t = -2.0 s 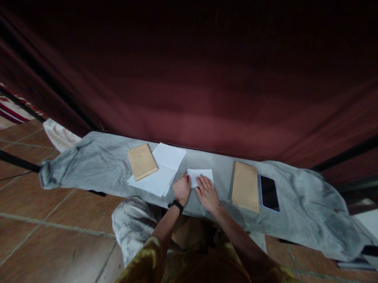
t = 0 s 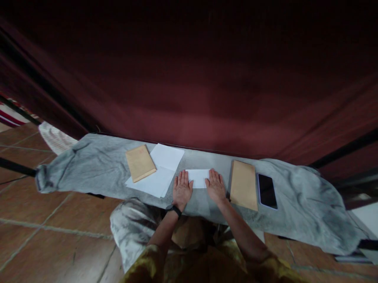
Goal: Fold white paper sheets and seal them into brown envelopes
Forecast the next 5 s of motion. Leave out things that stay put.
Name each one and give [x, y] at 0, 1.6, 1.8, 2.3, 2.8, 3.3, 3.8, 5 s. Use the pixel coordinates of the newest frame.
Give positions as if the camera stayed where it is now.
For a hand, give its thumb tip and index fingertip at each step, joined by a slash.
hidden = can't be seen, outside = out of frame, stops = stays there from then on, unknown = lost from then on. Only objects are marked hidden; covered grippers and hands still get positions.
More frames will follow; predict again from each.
folded white paper sheet: [198, 178] [199, 177] [198, 177] [198, 179] [197, 179] [207, 170] [198, 183] [198, 185]
left hand: [191, 182]/[186, 173] [198, 184]/[198, 173] [197, 185]/[198, 174] [191, 182]/[187, 173] [191, 179]/[189, 176] [192, 173]/[190, 171] [186, 183]/[182, 170] [196, 188]/[193, 177]
right hand: [206, 180]/[210, 172] [203, 179]/[205, 171] [196, 179]/[196, 172] [205, 181]/[208, 172] [205, 181]/[208, 172] [209, 173]/[203, 170] [214, 185]/[215, 178] [204, 187]/[203, 179]

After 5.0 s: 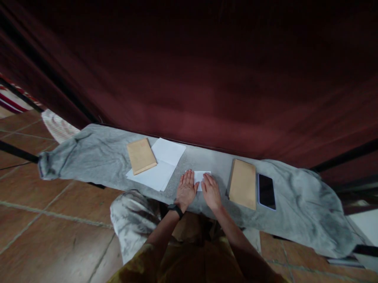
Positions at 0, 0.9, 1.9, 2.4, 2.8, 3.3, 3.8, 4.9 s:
left hand: [196, 184]/[193, 173] [214, 186]/[212, 176] [208, 185]/[212, 177] [208, 202]/[210, 187] [208, 202]/[210, 188] [202, 194]/[205, 183] [192, 186]/[191, 174] [212, 187]/[213, 176]
right hand: [204, 183]/[203, 176] [210, 190]/[209, 177] [210, 200]/[209, 188] [209, 200]/[209, 189] [210, 200]/[209, 189] [201, 189]/[202, 179] [204, 185]/[208, 175] [205, 203]/[208, 192]

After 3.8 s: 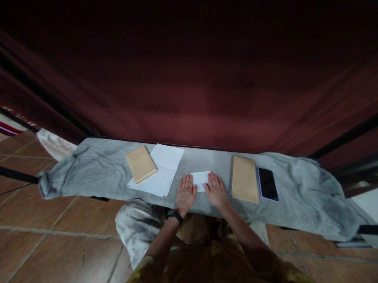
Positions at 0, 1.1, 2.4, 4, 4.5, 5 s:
left hand: [194, 188]/[191, 176] [214, 186]/[213, 176] [194, 183]/[189, 173] [190, 179]/[187, 175] [200, 177]/[200, 178] [195, 187]/[190, 176]
right hand: [206, 185]/[209, 175] [209, 203]/[211, 192] [208, 182]/[210, 173] [209, 201]/[208, 189] [208, 187]/[207, 178] [209, 191]/[202, 196]

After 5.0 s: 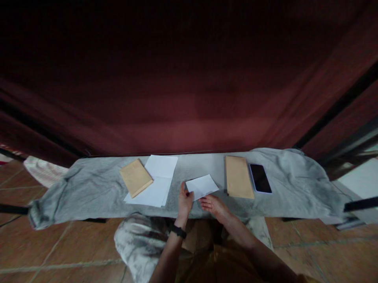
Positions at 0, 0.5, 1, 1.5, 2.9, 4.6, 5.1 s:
brown envelope: [136, 177] [136, 177] [136, 177] [134, 176] [188, 195] [198, 199] [200, 203]
left hand: [192, 192]/[186, 182] [196, 196]/[196, 184] [171, 191]/[172, 182] [142, 190]/[146, 187] [197, 213]/[198, 184] [195, 217]/[194, 187] [200, 219]/[203, 192]
right hand: [205, 194]/[200, 200] [197, 190]/[194, 184] [201, 191]/[202, 181] [201, 192]/[202, 181] [208, 192]/[203, 190] [212, 193]/[209, 195] unknown

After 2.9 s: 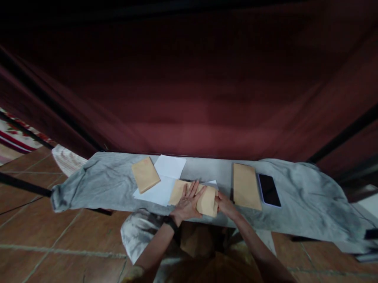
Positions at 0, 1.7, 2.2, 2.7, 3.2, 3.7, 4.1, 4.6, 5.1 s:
folded white paper sheet: [208, 184] [208, 184] [208, 184] [208, 184] [206, 192] [218, 182] [215, 188] [216, 192] [219, 192]
brown envelope: [194, 197] [204, 202] [206, 207] [195, 202] [173, 202] [175, 200] [182, 198] [186, 199] [199, 197]
left hand: [201, 217]/[204, 188] [199, 221]/[201, 190] [204, 223]/[209, 196] [198, 213]/[202, 191] [176, 209]/[178, 187] [179, 209]/[178, 185] [185, 209]/[184, 185] [189, 210]/[189, 185] [201, 208]/[203, 184]
right hand: [214, 197]/[209, 195] [219, 198]/[215, 200] unknown

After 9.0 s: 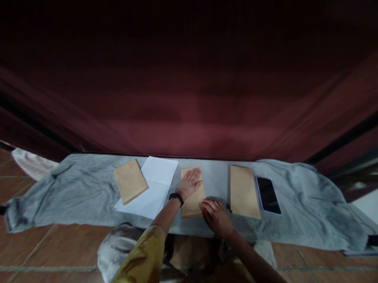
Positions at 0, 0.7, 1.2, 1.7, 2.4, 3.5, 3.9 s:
left hand: [201, 182]/[201, 172] [202, 214]/[204, 199] [197, 219]/[202, 208] [197, 218]/[201, 208] [196, 215]/[201, 208] [198, 230]/[200, 214] [190, 221]/[191, 211]
right hand: [205, 212]/[200, 207] [205, 202]/[200, 195] [189, 184]/[187, 175] [184, 194]/[180, 185] [200, 193]/[196, 184] [202, 230]/[199, 214] [200, 228]/[199, 214]

